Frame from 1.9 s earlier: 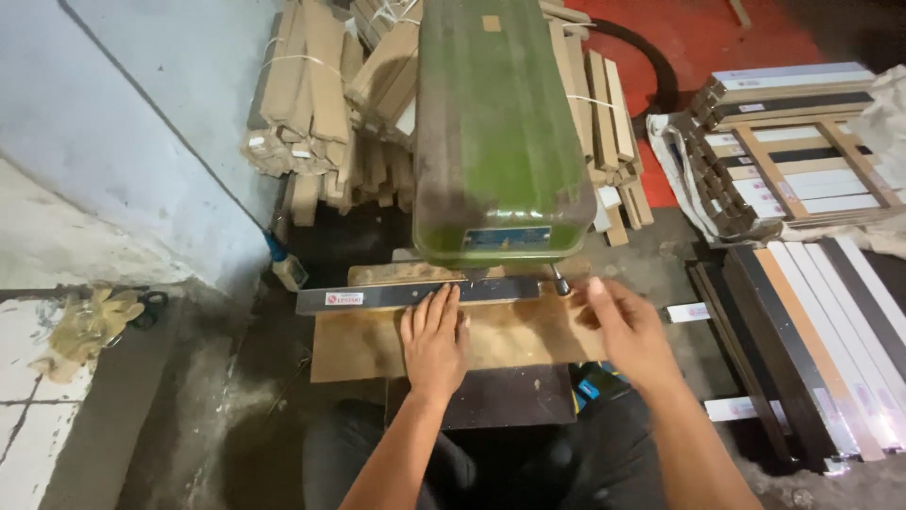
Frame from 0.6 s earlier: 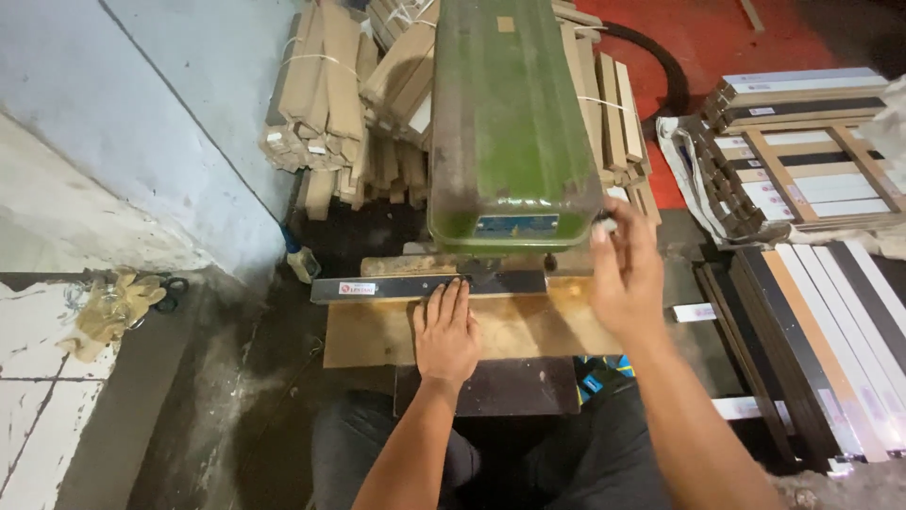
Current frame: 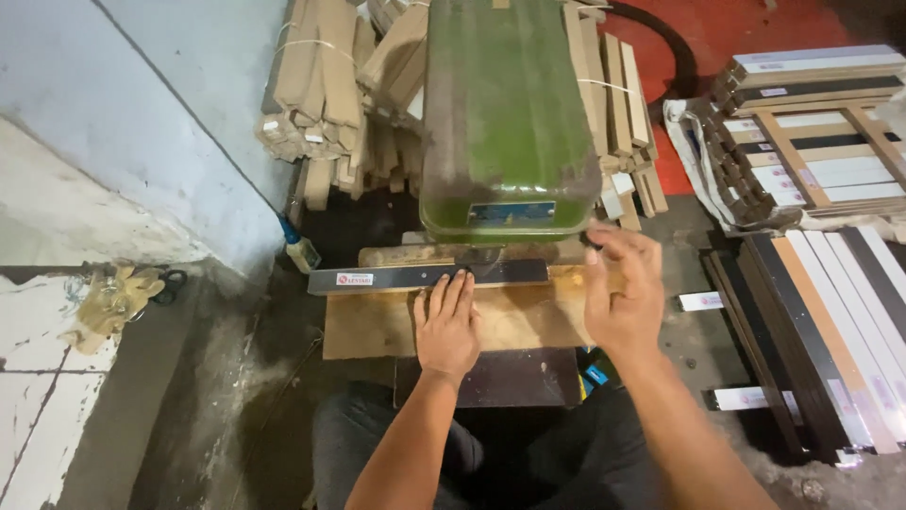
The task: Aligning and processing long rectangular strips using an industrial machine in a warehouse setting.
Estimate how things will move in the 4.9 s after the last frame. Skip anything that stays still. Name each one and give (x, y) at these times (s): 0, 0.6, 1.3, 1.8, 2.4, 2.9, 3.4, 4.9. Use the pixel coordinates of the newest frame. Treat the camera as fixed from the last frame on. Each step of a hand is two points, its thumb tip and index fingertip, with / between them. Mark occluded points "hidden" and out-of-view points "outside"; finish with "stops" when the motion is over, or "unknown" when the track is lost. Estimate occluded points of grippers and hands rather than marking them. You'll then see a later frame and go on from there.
pair of black-faced wooden strips: (428, 276) (430, 277) (428, 278) (426, 277) (380, 283) stops
drill press feed lever with black knobs: (590, 238) (605, 148) (576, 267) (574, 265) (574, 265) (574, 265) (571, 266) (588, 242)
left hand: (471, 308)/(471, 277) (471, 306)/(470, 276) (467, 311)/(470, 278) (326, 283)/(299, 280) (272, 293)/(254, 297) (271, 288)/(237, 285) (465, 302)/(462, 274) (466, 312)/(466, 277)
right hand: (590, 252)/(586, 237) (595, 130)/(600, 132) (599, 272)/(572, 269) (539, 282)/(542, 276) (499, 282)/(503, 277) (499, 284)/(501, 277) (574, 268)/(567, 271) (597, 268)/(588, 248)

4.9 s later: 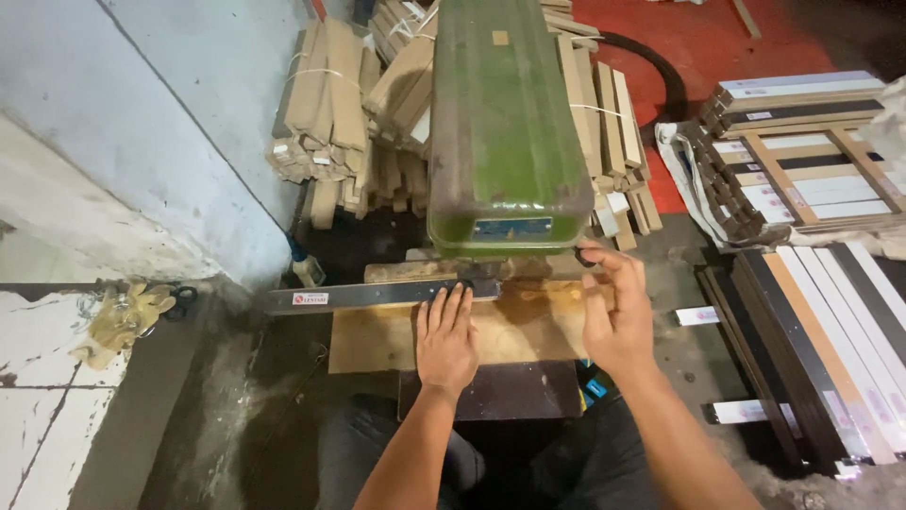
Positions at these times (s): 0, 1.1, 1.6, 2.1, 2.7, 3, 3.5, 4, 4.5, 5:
pair of black-faced wooden strips: (382, 295) (385, 295) (385, 293) (381, 295) (396, 301) (507, 310) (557, 287) stops
drill press feed lever with black knobs: (585, 255) (609, 194) (601, 228) (572, 280) (572, 280) (572, 280) (572, 280) (572, 280) (581, 271) (565, 277)
left hand: (470, 325)/(469, 291) (470, 323)/(470, 292) (468, 323)/(470, 293) (427, 308)/(432, 286) (297, 299)/(282, 309) (411, 332)/(399, 304) (460, 300)/(457, 276) (461, 305)/(454, 282) (452, 305)/(454, 280) (454, 305)/(454, 281)
right hand: (594, 279)/(585, 261) (597, 185)/(601, 178) (575, 225)/(575, 215) (572, 300)/(552, 292) (508, 304)/(508, 301) (620, 301)/(628, 305) (660, 281)/(673, 285) (619, 274)/(616, 268) (557, 282)/(578, 300) (584, 280)/(560, 278)

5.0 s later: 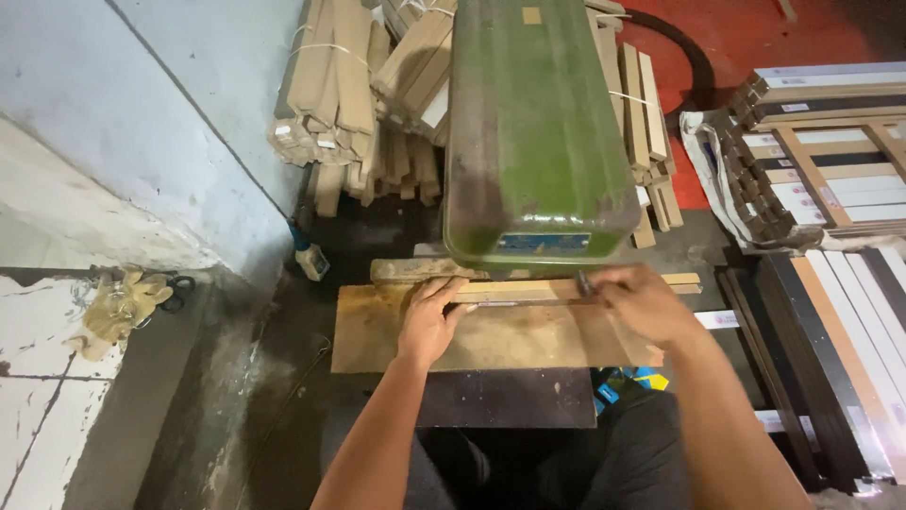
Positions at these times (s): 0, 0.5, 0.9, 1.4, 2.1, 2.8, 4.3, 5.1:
pair of black-faced wooden strips: (572, 289) (576, 288) (573, 283) (573, 284) (576, 285) (550, 310) (417, 298) (417, 298)
drill press feed lever with black knobs: (585, 283) (593, 288) (593, 288) (603, 272) (591, 287) (591, 287) (591, 287) (611, 258)
left hand: (463, 308)/(464, 282) (463, 300)/(455, 281) (461, 300)/(455, 282) (462, 298)/(456, 283) (463, 298)/(457, 285) (435, 314)/(428, 287) (486, 305)/(478, 280) (485, 304)/(480, 281)
right hand: (605, 288)/(578, 283) (590, 313)/(584, 303) (606, 305)/(599, 293) (577, 274)/(590, 291) (662, 302)/(624, 291) (669, 333)/(654, 306) (522, 313)/(536, 283) (578, 268)/(590, 274)

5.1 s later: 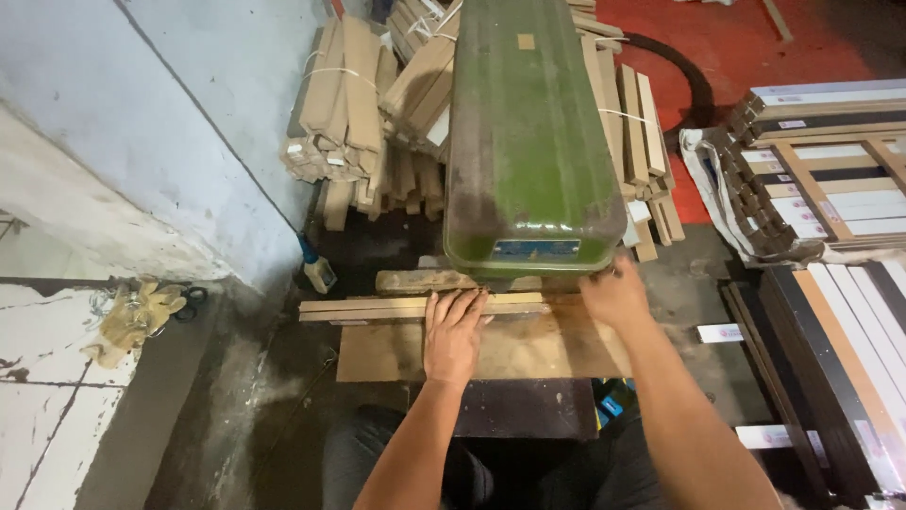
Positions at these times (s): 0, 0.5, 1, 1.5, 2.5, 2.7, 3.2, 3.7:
pair of black-faced wooden strips: (422, 307) (421, 307) (420, 298) (421, 298) (420, 299) (413, 306) (531, 407) outside
drill press feed lever with black knobs: (612, 269) (595, 286) (589, 296) (606, 276) (589, 294) (589, 294) hidden hidden
left hand: (488, 314)/(483, 292) (488, 314)/(485, 290) (489, 309)/(487, 291) (486, 307)/(486, 289) (445, 315)/(445, 285) (432, 321)/(433, 290) (561, 439)/(567, 416) outside
right hand: (579, 279)/(592, 285) (586, 292)/(582, 297) (594, 302)/(581, 300) (571, 286)/(579, 294) (617, 366)/(605, 354) (619, 412)/(608, 397) outside/(683, 469) outside

